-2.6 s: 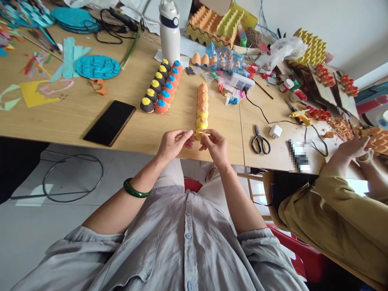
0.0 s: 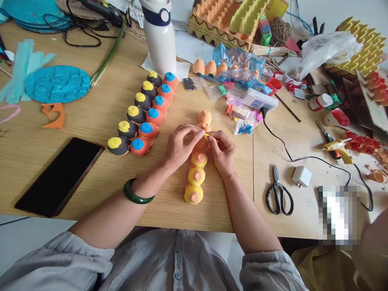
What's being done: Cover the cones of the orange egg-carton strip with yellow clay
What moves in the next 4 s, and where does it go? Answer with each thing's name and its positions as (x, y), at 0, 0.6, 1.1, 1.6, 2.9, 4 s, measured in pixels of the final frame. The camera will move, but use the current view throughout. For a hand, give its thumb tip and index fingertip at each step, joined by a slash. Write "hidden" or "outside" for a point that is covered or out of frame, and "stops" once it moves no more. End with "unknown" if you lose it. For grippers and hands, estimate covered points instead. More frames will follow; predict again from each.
left hand: (204, 131)/(201, 138) (207, 135)/(208, 137) (207, 135)/(206, 138) (205, 134)/(206, 135) (204, 134)/(206, 135) (203, 130)/(205, 129)

